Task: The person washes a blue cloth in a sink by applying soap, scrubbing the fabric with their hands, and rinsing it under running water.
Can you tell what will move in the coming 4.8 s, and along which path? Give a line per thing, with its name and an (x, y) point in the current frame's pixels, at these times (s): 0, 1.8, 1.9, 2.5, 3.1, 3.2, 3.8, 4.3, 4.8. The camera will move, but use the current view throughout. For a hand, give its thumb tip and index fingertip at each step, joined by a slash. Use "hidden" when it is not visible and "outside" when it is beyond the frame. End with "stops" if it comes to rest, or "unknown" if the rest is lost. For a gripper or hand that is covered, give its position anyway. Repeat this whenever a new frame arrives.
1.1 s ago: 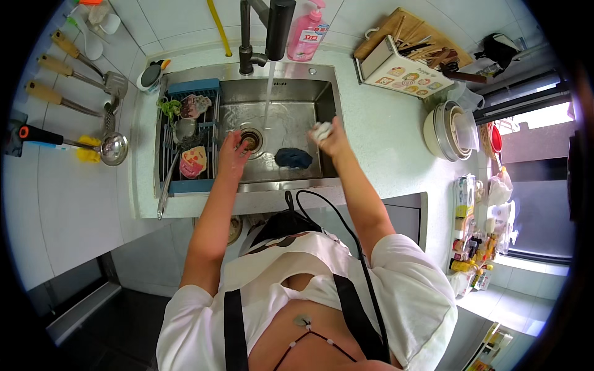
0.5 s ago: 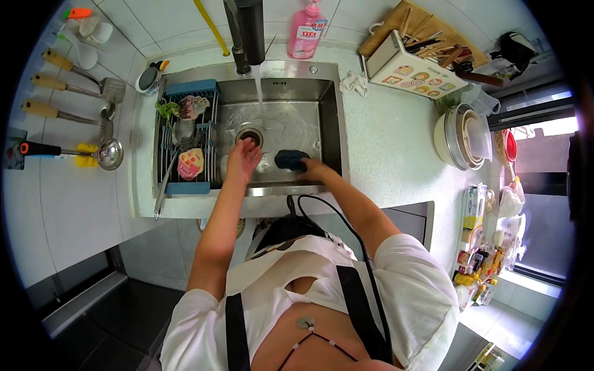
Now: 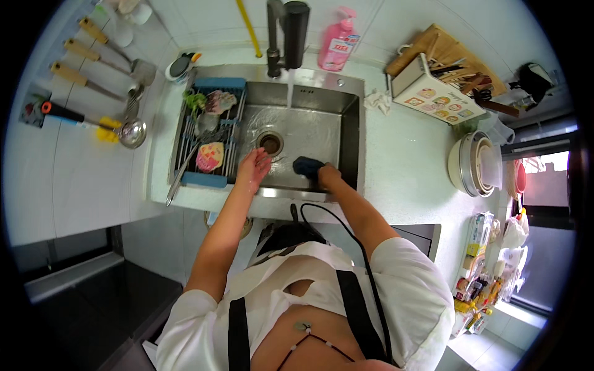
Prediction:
blue cloth: (307, 167) (281, 98) (278, 97) (271, 105) (273, 112) (270, 116) (282, 107) (271, 102) (272, 107)
left hand: (255, 150)/(263, 149) (283, 89)/(287, 94) (282, 88)/(285, 93) (271, 80)/(271, 87) (258, 62)/(261, 69) (261, 62)/(263, 70) (265, 101)/(267, 94) (270, 71)/(278, 64) (258, 94)/(271, 95)
right hand: (321, 181)/(323, 174) (304, 74)/(309, 77) (303, 75)/(307, 77) (306, 94)/(309, 85) (319, 100)/(320, 92) (307, 113)/(309, 102) (310, 99)/(311, 89) (313, 106)/(294, 111) (304, 89)/(301, 88)

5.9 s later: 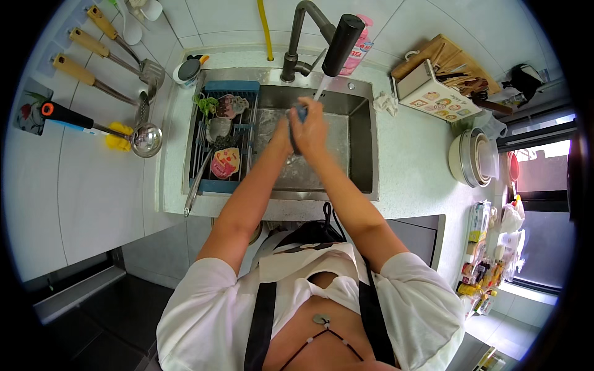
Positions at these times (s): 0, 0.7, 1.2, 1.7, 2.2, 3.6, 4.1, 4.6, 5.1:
left hand: (294, 112)/(305, 111) (284, 121)/(297, 126) (269, 97)/(276, 97) (266, 121)/(280, 121) (276, 105)/(291, 107) (299, 111)/(304, 110) (283, 113)/(288, 114) (287, 111)/(295, 113) (286, 93)/(292, 95)
right hand: (294, 110)/(300, 105) (291, 125)/(295, 122) (314, 120)/(306, 121) (295, 112)/(294, 113) (306, 120)/(310, 108) (297, 104)/(301, 106) (324, 103)/(325, 107) (312, 118)/(309, 111) (322, 115)/(310, 117)

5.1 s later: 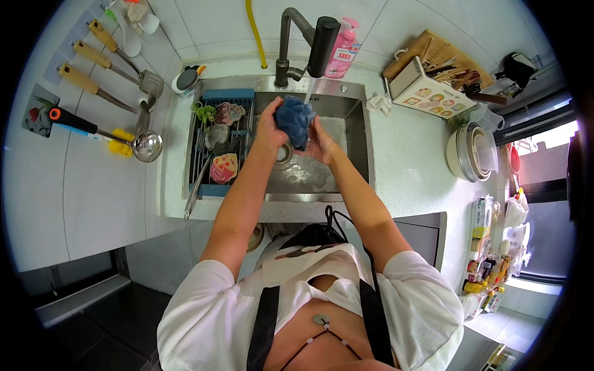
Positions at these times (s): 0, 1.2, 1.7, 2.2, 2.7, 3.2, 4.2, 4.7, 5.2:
blue cloth: (294, 121) (306, 133) (275, 144) (276, 145) (294, 138) (304, 131) (331, 127) (341, 127) (324, 132)
metal faucet lever: (304, 69) (304, 69) (313, 64) (313, 58) (304, 61) stops
left hand: (278, 98)/(284, 100) (294, 122)/(305, 122) (261, 134)/(273, 129) (258, 137)/(271, 131) (276, 127)/(291, 123) (274, 115)/(289, 121) (297, 123)/(304, 118) (321, 108)/(332, 107) (308, 107)/(319, 110)
right hand: (314, 118)/(303, 121) (305, 107)/(310, 111) (306, 70)/(313, 66) (303, 74)/(307, 63) (315, 117)/(298, 120) (329, 125)/(323, 121) (349, 114)/(346, 101) (342, 110)/(346, 107) (325, 122)/(330, 119)

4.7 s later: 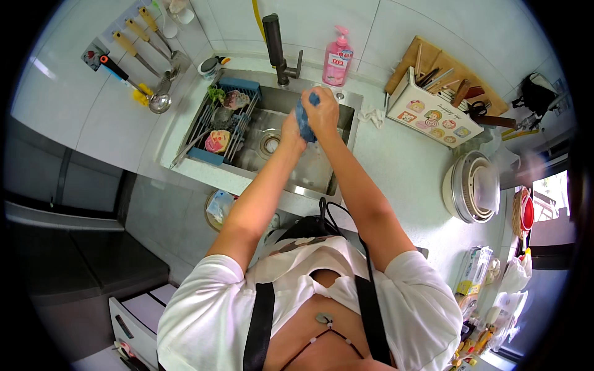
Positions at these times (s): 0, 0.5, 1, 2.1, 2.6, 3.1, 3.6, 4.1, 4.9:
blue cloth: (305, 118) (289, 119) (288, 118) (291, 114) (290, 111) (295, 121) (288, 110) (289, 108) (271, 111)
left hand: (294, 100)/(305, 101) (285, 98)/(294, 103) (294, 103)/(301, 107) (255, 97)/(258, 101) (273, 117)/(289, 128) (268, 88)/(276, 92) (261, 78)/(269, 85) (267, 102)/(286, 105) (285, 95)/(298, 94)
right hand: (300, 98)/(307, 97) (281, 106)/(290, 105) (281, 107)/(288, 107) (329, 103)/(327, 101) (303, 83)/(304, 71) (324, 118)/(328, 114) (303, 127)/(310, 113) (306, 89)/(309, 84) (260, 109)/(269, 97)

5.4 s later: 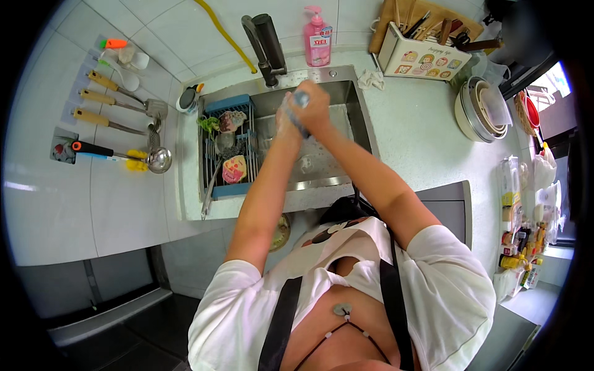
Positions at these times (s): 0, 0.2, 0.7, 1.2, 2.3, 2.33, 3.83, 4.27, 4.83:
blue cloth: (297, 111) (290, 111) (300, 108) (309, 111) (304, 117) (303, 118) (298, 117) (306, 113) (290, 115)
left hand: (290, 93)/(301, 90) (284, 92)/(295, 90) (264, 110)/(272, 114) (296, 120)/(293, 108) (274, 99)/(282, 104) (274, 102)/(281, 105) (268, 110)/(280, 108) (289, 94)/(297, 99) (305, 102)/(304, 100)
right hand: (292, 99)/(300, 94) (282, 106)/(290, 100) (323, 72)/(321, 76) (327, 77)/(313, 85) (322, 107)/(320, 106) (322, 110)/(322, 107) (309, 111)/(301, 99) (300, 103)/(306, 96) (282, 104)/(293, 103)

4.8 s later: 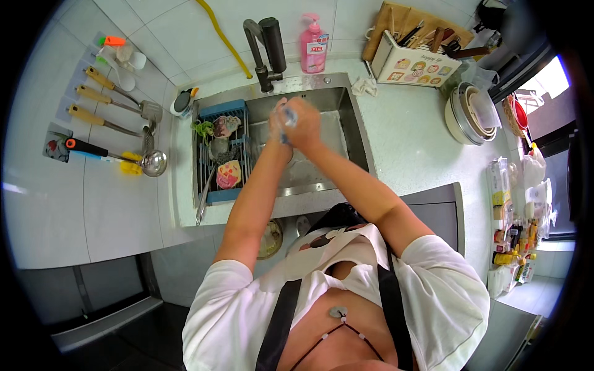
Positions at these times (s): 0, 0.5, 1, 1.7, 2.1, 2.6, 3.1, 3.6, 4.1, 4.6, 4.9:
blue cloth: (288, 120) (296, 119) (262, 123) (288, 135) (307, 119) (291, 125) (301, 117) (295, 117) stops
left hand: (302, 107)/(301, 105) (256, 104)/(261, 108) (256, 100)/(255, 112) (255, 97)/(251, 109) (285, 131)/(276, 116) (265, 116)/(264, 106) (284, 126)/(285, 102) (257, 121)/(256, 113) (247, 83)/(264, 79) (255, 118)/(269, 117) (269, 120)/(295, 113)
right hand: (282, 107)/(292, 107) (329, 106)/(329, 106) (334, 100)/(331, 108) (326, 120)/(324, 117) (325, 98)/(319, 92) (331, 117)/(326, 109) (337, 88)/(333, 83) (326, 90)/(322, 90) (314, 109)/(295, 125) (309, 113)/(299, 106) (308, 116)/(294, 105)

